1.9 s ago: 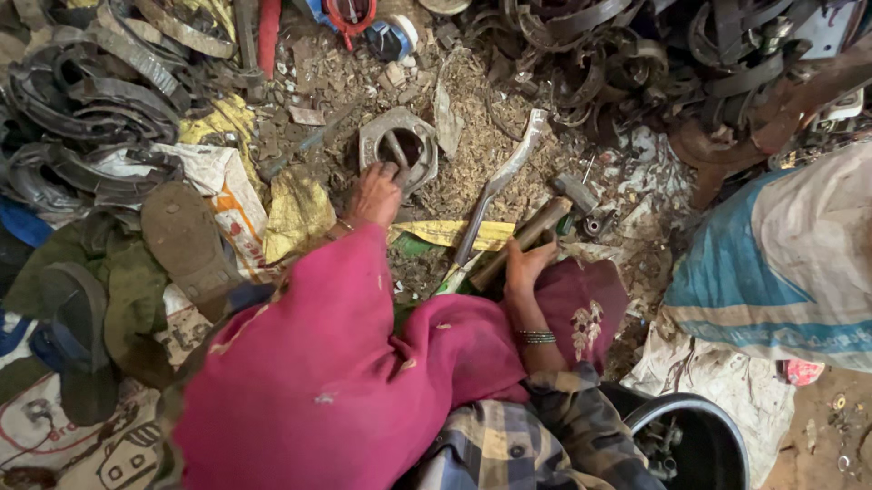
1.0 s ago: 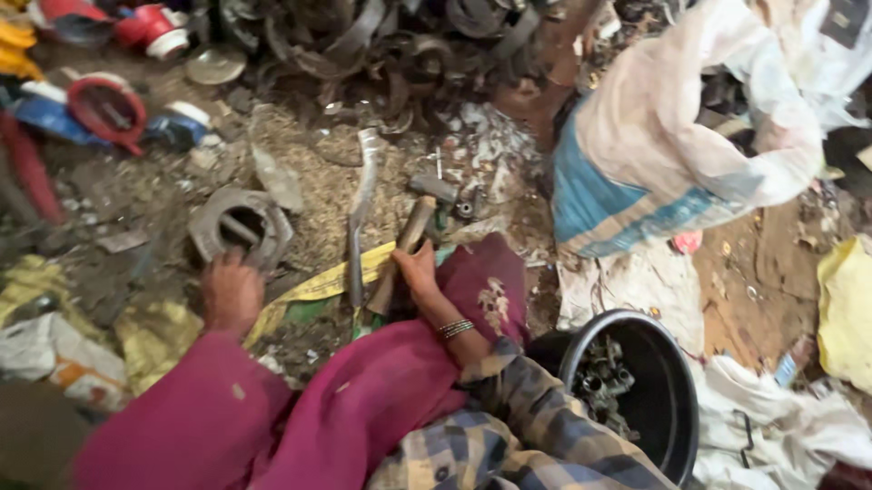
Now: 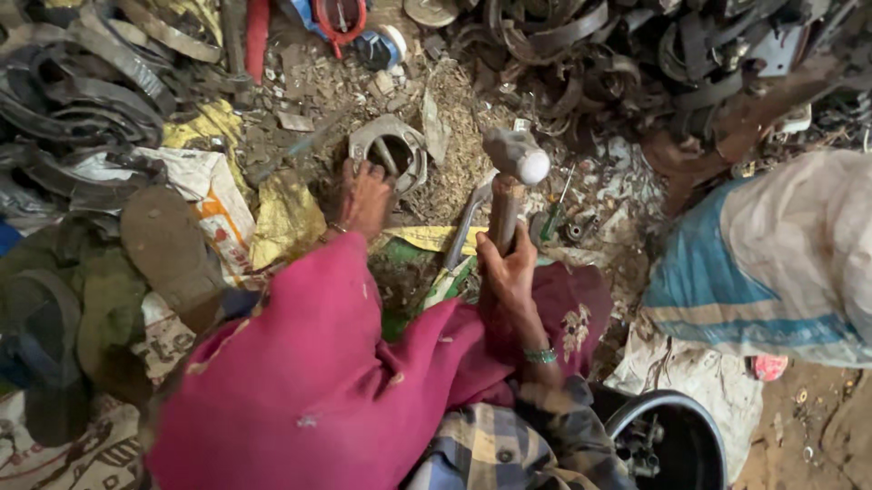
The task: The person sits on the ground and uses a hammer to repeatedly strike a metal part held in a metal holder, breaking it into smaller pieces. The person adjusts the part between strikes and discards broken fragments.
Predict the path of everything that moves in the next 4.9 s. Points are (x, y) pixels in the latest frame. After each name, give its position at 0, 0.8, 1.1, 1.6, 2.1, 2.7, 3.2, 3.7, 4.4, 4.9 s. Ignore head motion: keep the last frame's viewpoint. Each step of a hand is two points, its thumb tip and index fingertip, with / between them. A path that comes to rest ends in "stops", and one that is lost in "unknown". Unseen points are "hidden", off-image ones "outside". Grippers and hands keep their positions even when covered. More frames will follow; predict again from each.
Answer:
wooden-handled hammer: (505, 204) (576, 172) (460, 203) (730, 179) (521, 168) (479, 205) (561, 181) (588, 155) (523, 178) (455, 213)
right hand: (482, 237)/(494, 226) (527, 211)/(537, 195) (445, 220)/(445, 215) (612, 198)/(636, 167) (498, 208)/(511, 202) (463, 227)/(479, 218) (507, 200)/(509, 205) (535, 192)/(541, 178) (503, 216)/(510, 207) (446, 236)/(461, 228)

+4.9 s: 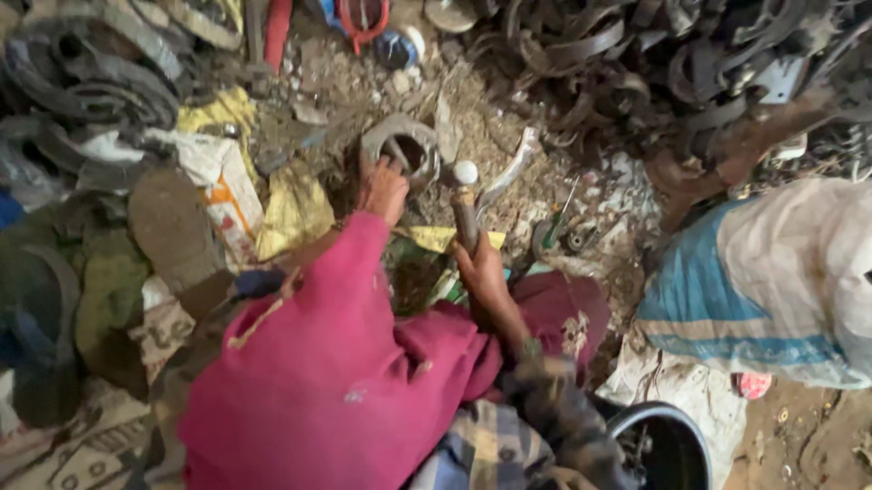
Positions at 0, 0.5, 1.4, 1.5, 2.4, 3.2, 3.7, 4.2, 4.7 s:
wooden-handled hammer: (466, 220) (742, 239) (474, 218) (478, 225) (504, 205) (513, 202) (455, 225) (666, 231) (482, 216)
right hand: (456, 242)/(470, 235) (607, 216)/(606, 197) (462, 244)/(470, 239) (468, 243)/(483, 234) (491, 242)/(501, 238) (499, 245)/(505, 239) (457, 256)/(462, 257) (590, 259)/(597, 239) (476, 255)/(486, 252)

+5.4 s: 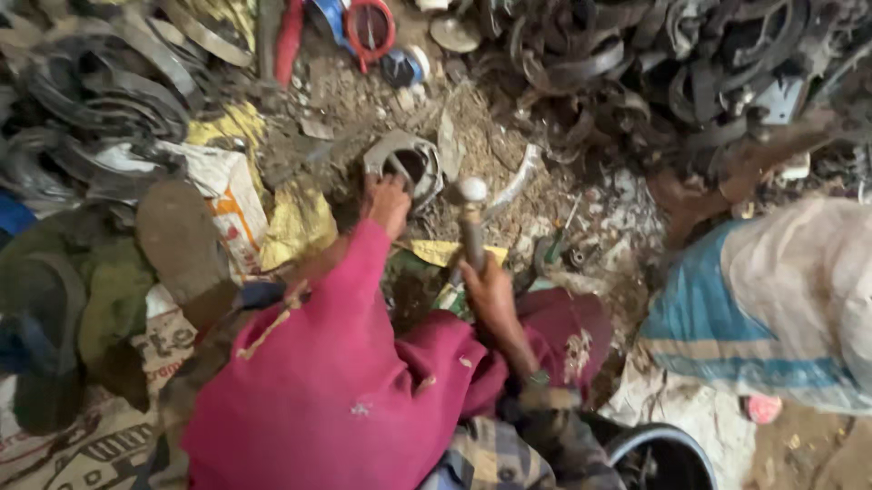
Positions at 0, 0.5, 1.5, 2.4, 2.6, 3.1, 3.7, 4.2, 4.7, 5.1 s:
wooden-handled hammer: (471, 234) (725, 261) (479, 233) (538, 208) (712, 216) (518, 198) (486, 238) (615, 235) (737, 221) (470, 226)
small narrow metal part: (401, 170) (401, 160) (406, 171) (403, 157) (404, 164) (393, 148) (412, 177) (404, 158) stops
left hand: (400, 195)/(402, 193) (407, 196)/(406, 196) (404, 188)/(408, 181) (397, 189)/(402, 185) (398, 189)/(404, 184) (393, 184)/(404, 173) (403, 187)/(411, 179) stops
right hand: (460, 248)/(476, 237) (559, 232)/(559, 216) (463, 251)/(478, 245) (518, 248)/(523, 246) (627, 254)/(631, 230) (503, 242)/(509, 245) (476, 255)/(486, 257) (524, 232)/(528, 218) (600, 246)/(625, 229) (470, 250)/(477, 247)

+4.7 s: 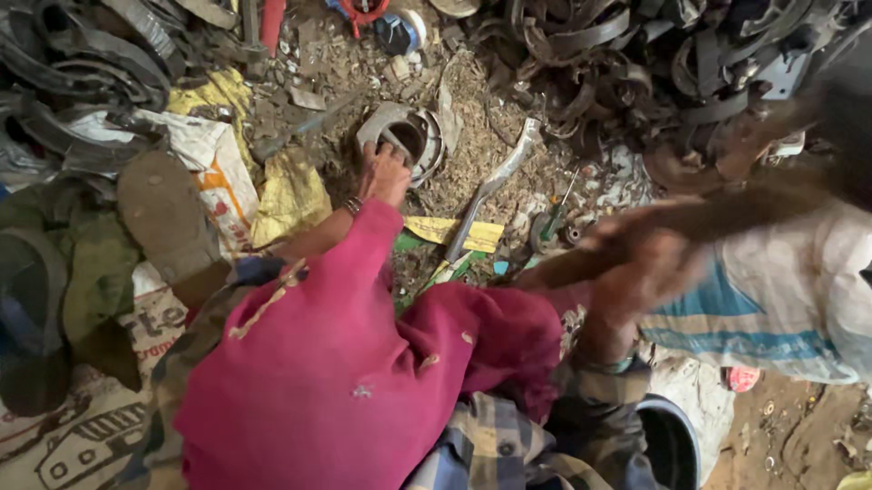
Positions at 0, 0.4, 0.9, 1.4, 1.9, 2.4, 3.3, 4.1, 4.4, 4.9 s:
wooden-handled hammer: (736, 211) (462, 215) (738, 237) (584, 188) (457, 215) (731, 244) (456, 203) (464, 201) (485, 215) (480, 222)
left hand: (396, 177)/(401, 172) (394, 172)/(397, 168) (394, 175)/(395, 172) (393, 175)/(392, 175) (390, 174)/(388, 173) (394, 179)/(392, 178) (389, 185)/(386, 185) (388, 186)/(385, 186) (392, 191)/(386, 183) (428, 131)/(413, 117)
right hand: (597, 236)/(623, 219) (463, 240)/(469, 237) (575, 211)/(572, 198) (548, 230)/(549, 220) (453, 229)/(467, 223) (554, 213)/(553, 204) (470, 219)/(487, 212) (461, 224)/(476, 219) (475, 232)/(480, 239) (471, 238)/(478, 244)

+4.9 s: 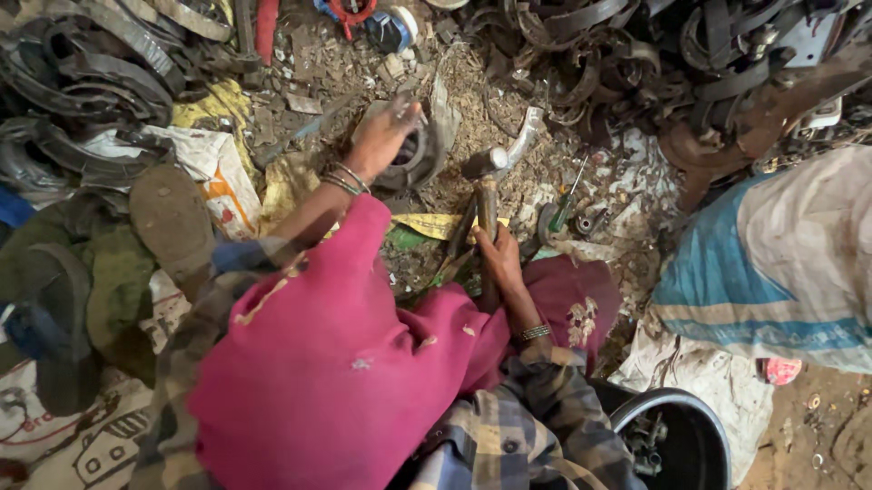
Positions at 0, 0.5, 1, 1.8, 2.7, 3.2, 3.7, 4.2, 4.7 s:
wooden-handled hammer: (486, 211) (486, 212) (489, 211) (492, 209) (648, 163) (566, 146) (453, 179) (567, 146) (521, 152)
left hand: (427, 121)/(413, 109) (413, 189)/(427, 165) (384, 199)/(409, 170) (390, 192)/(405, 159) (409, 190)/(403, 174) (411, 191)/(408, 173) (401, 176)/(400, 175) (402, 178)/(402, 169) (401, 184)/(404, 171)
right hand: (478, 228)/(485, 233) (478, 228)/(482, 233) (480, 225)/(481, 229) (482, 226)/(483, 229) (550, 191)/(555, 176) (530, 175)/(544, 166) (453, 201)/(469, 187) (510, 174)/(524, 163) (499, 179)/(508, 172)

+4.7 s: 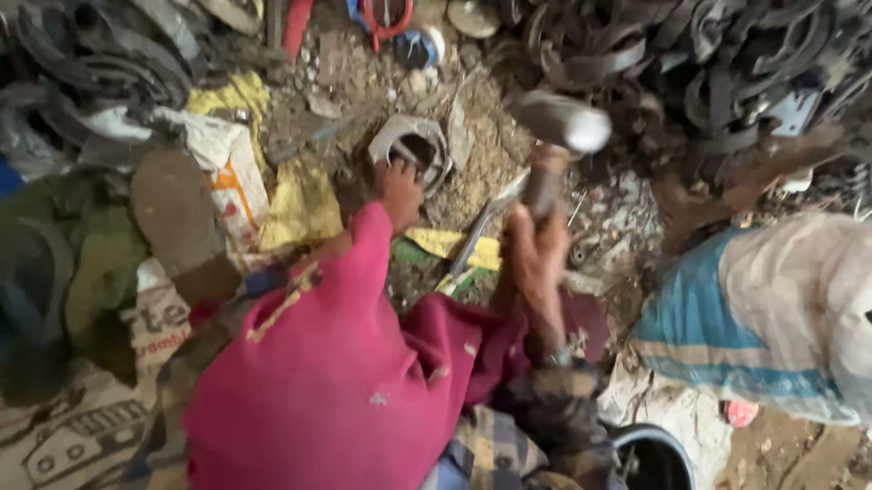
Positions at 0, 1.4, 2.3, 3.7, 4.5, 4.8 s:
wooden-handled hammer: (542, 184) (488, 197) (619, 165) (621, 173) (640, 175) (490, 207)
right hand: (519, 207)/(526, 200) (479, 227)/(490, 220) (570, 201)/(588, 180) (574, 203)/(571, 197) (586, 204)/(587, 198) (477, 217)/(493, 202)

